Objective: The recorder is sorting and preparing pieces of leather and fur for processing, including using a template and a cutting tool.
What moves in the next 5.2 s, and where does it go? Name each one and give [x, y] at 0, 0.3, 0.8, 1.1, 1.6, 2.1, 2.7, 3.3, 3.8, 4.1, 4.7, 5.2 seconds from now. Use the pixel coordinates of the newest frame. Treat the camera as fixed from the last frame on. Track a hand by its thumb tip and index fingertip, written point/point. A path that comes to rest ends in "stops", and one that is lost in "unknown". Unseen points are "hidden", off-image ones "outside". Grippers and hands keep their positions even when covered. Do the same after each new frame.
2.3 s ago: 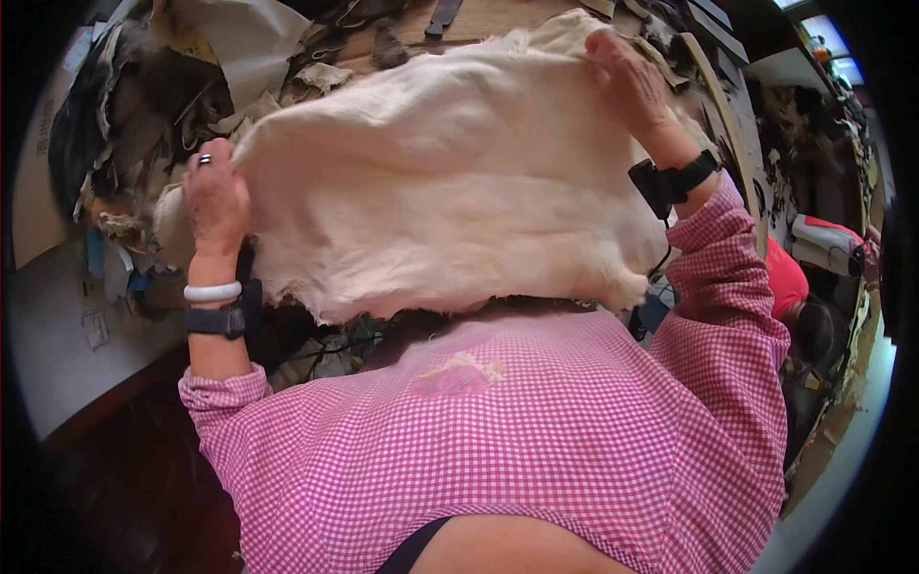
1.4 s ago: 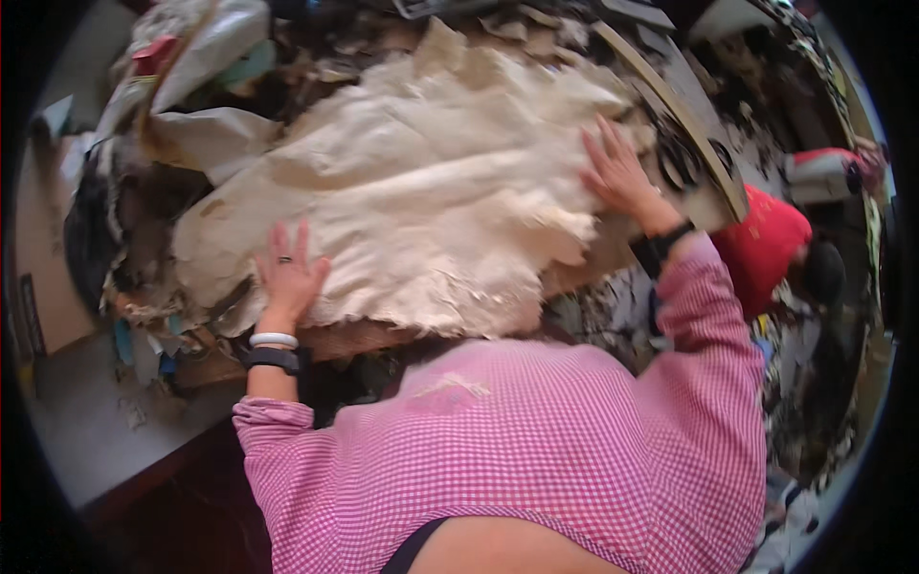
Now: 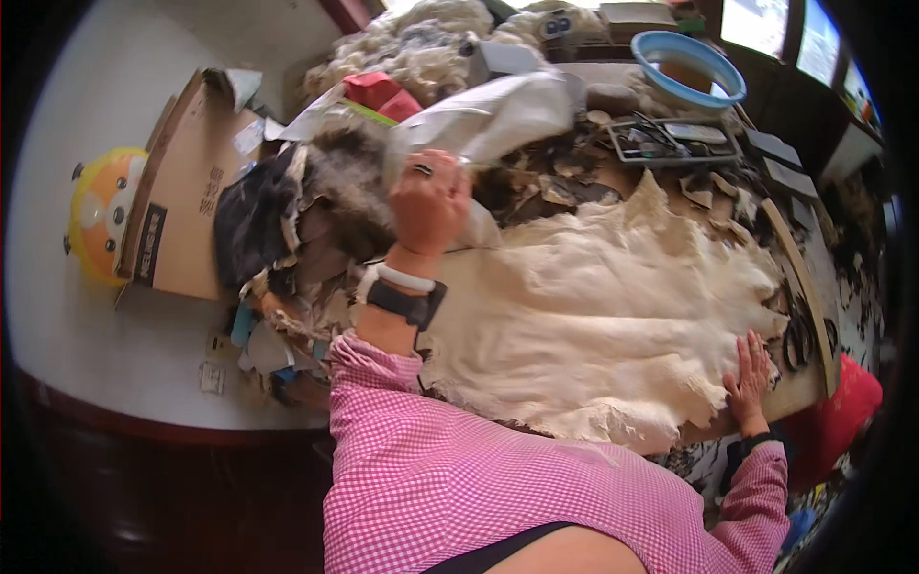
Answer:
bundle of white and yellow paper templates: [481, 129] [484, 174] [376, 178] [329, 203] [298, 257] [244, 113] [426, 43] [464, 117] stops
small orange fur scrap: [280, 313] [280, 313] [280, 313] [280, 313] [280, 313] [280, 313] [280, 313] [280, 313] [280, 313] [280, 313] [281, 293] hidden
left hand: [456, 169]/[452, 163] [440, 205]/[430, 184] [309, 207]/[307, 213] [293, 253]/[295, 254] [258, 282]/[264, 279] [214, 109]/[226, 109] [388, 102]/[353, 79] [429, 147]/[430, 118] [276, 293]/[246, 286] [274, 298]/[249, 287] [267, 285]/[262, 285] [240, 261]/[241, 274]

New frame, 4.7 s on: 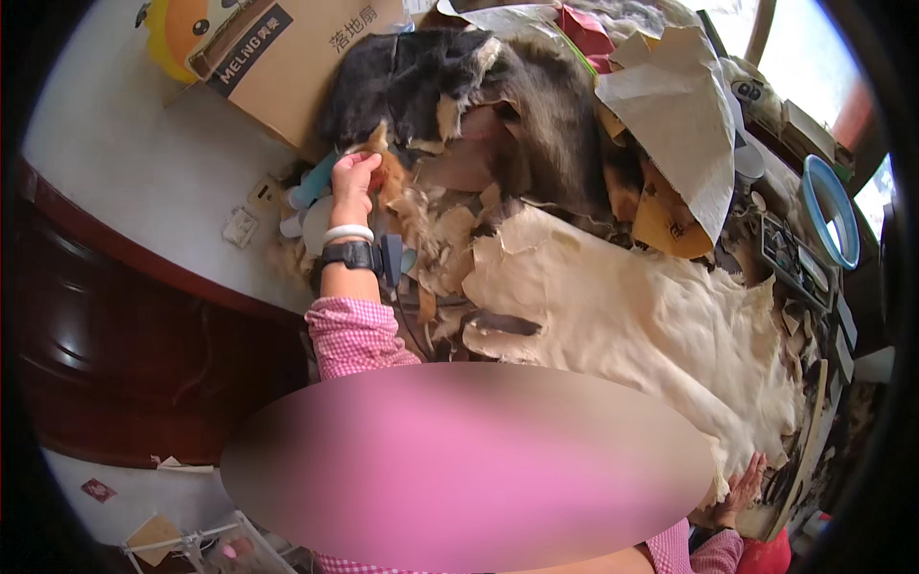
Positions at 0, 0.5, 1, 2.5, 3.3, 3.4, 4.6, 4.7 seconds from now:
bundle of white and yellow paper templates: [675, 129] [675, 129] [675, 129] [675, 129] [692, 156] [692, 157] [513, 41] [502, 40]
black fur piece: [405, 89] [402, 88] [412, 67] [418, 57] [435, 64] [435, 64] hidden hidden
left hand: [374, 157]/[366, 154] [353, 116]/[342, 131] [397, 74]/[382, 65] [483, 71]/[451, 47] [671, 187]/[656, 143] [670, 190]/[655, 145] outside outside

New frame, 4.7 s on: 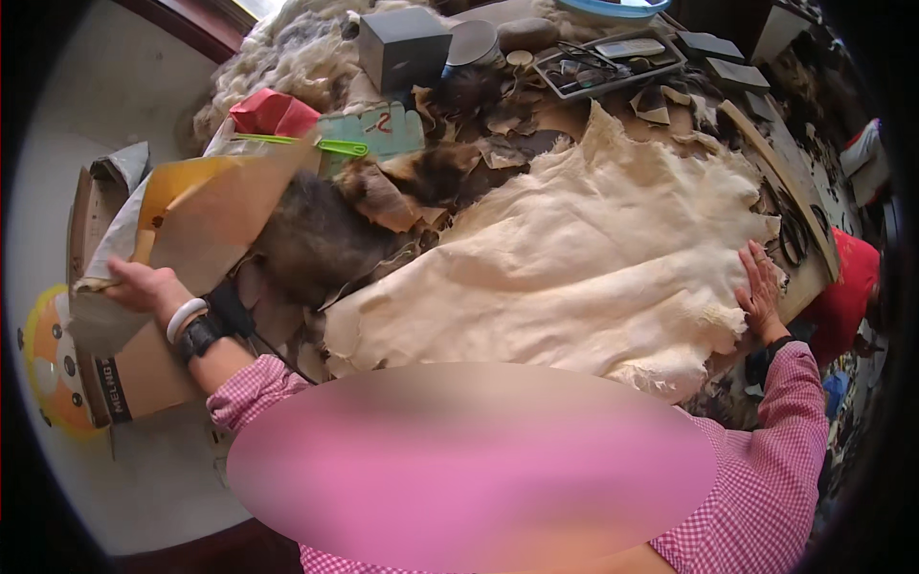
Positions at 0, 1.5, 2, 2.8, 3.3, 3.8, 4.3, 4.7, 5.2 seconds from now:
bundle of white and yellow paper templates: [194, 230] [197, 265] stops
tan and black patterned fur piece: [402, 187] [413, 178] [264, 196] [453, 149] stops
grey-brown fur pelt: [319, 244] [319, 244] [319, 244] [319, 244] [319, 244] [311, 227] [290, 205] [163, 192] [215, 229]
left hand: [114, 259]/[122, 281] [373, 197]/[365, 173] [246, 213]/[249, 210] [382, 175]/[342, 161] [281, 242]/[232, 238] [307, 239]/[288, 253] [245, 194]/[242, 196] [118, 244]/[124, 224] [163, 255]/[175, 237]

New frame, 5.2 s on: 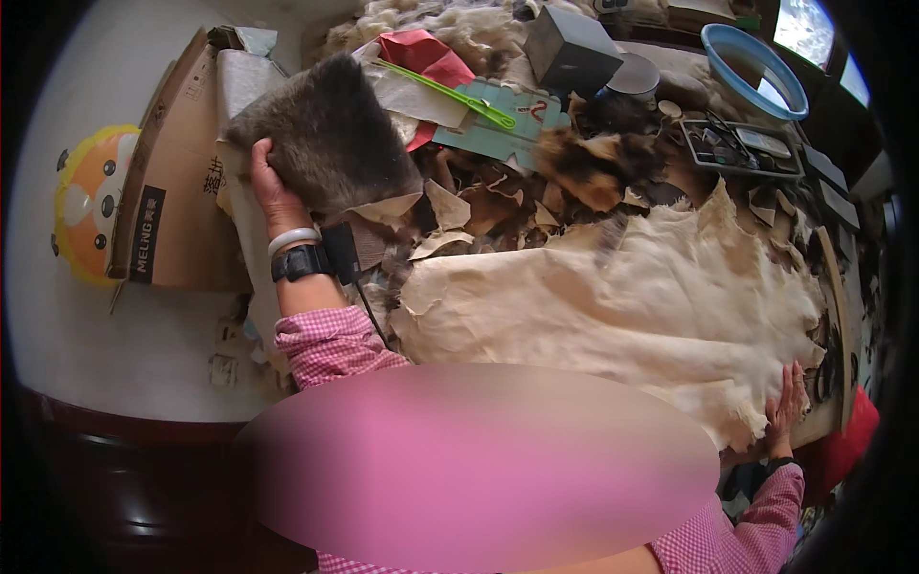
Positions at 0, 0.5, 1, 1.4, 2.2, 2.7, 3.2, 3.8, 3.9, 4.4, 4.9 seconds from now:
grey-brown fur pelt: [330, 136] [359, 165] [465, 164] [531, 271] [268, 187] stops
white and yellow template with narrow tail: [416, 96] [416, 96] [416, 96] [416, 96] [416, 96] [416, 96] [415, 86] [643, 64] [713, 186] [638, 292] [626, 283]
left hand: [262, 139]/[280, 127] [331, 162]/[310, 155] [391, 130]/[399, 105] [500, 243]/[513, 216] [324, 132]/[300, 126] [409, 100]/[398, 103] [393, 72]/[392, 69] [610, 69]/[617, 9] [684, 250]/[712, 173] [494, 369]/[497, 376] [531, 401]/[518, 365]

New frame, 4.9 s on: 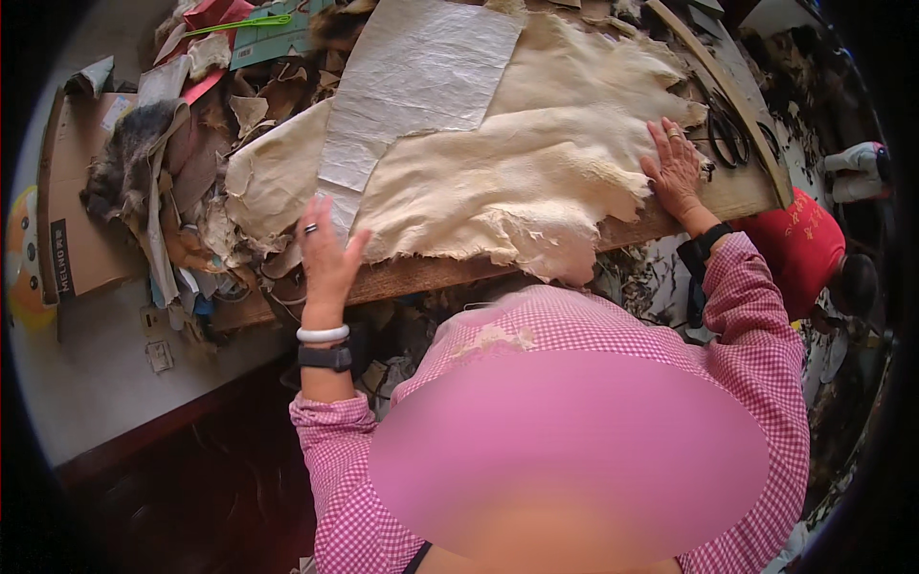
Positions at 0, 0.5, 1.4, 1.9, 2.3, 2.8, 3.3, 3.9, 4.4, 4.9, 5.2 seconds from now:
white and yellow template with narrow tail: [402, 89] [404, 90] [411, 76] [411, 76] [411, 76] [411, 76] [411, 76] [408, 77] [465, 79] [505, 90] [553, 85]
left hand: [363, 232]/[330, 198] [396, 218]/[358, 186] [387, 237]/[355, 199] [383, 238]/[348, 200] [380, 238]/[345, 201] [383, 237]/[349, 202] [376, 228]/[348, 196] [341, 198]/[303, 189] [473, 142]/[466, 127] [448, 131]/[427, 76] [393, 107]/[393, 103]
right hand: [642, 159]/[652, 124] [646, 152]/[650, 120] [637, 77]/[648, 52] [661, 97]/[664, 97] [660, 94]/[654, 84] [655, 97]/[655, 91] [663, 101]/[667, 84] [657, 152]/[656, 116] [566, 203]/[556, 127] [667, 149]/[647, 131] [756, 123]/[745, 95]

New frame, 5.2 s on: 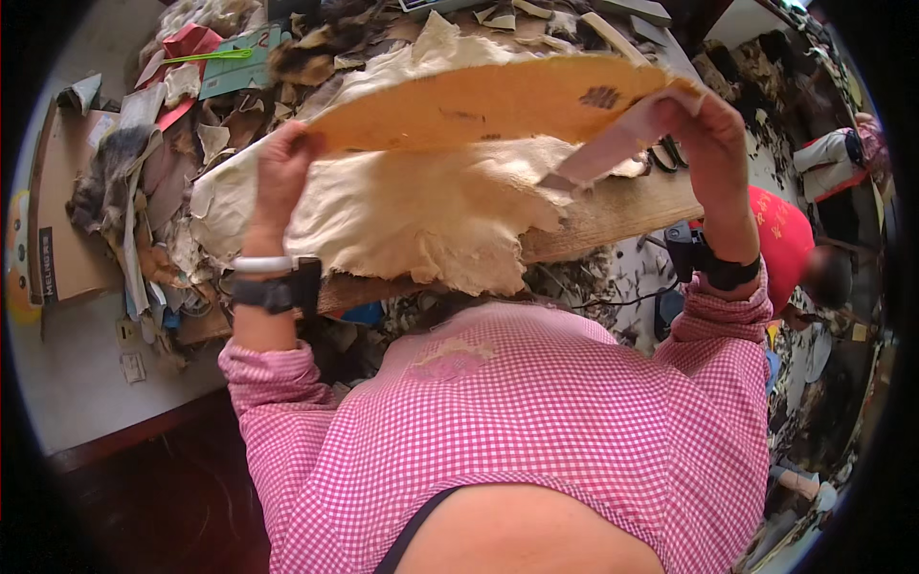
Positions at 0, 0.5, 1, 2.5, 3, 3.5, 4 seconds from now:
white and yellow template with narrow tail: [474, 108] [414, 198] [442, 214] [462, 211] [454, 208] [484, 207] [459, 208]
left hand: [319, 139]/[319, 136] [319, 135]/[309, 116] [355, 212]/[319, 185] [340, 197]/[328, 175] [346, 195]/[328, 177] [389, 205]/[397, 166] [351, 241]/[326, 223]
right hand: [660, 111]/[644, 84] [593, 129]/[578, 122] [595, 181]/[592, 169] [655, 157]/[649, 162] [591, 166]/[594, 144] [562, 192]/[551, 161] [563, 192]/[554, 160]

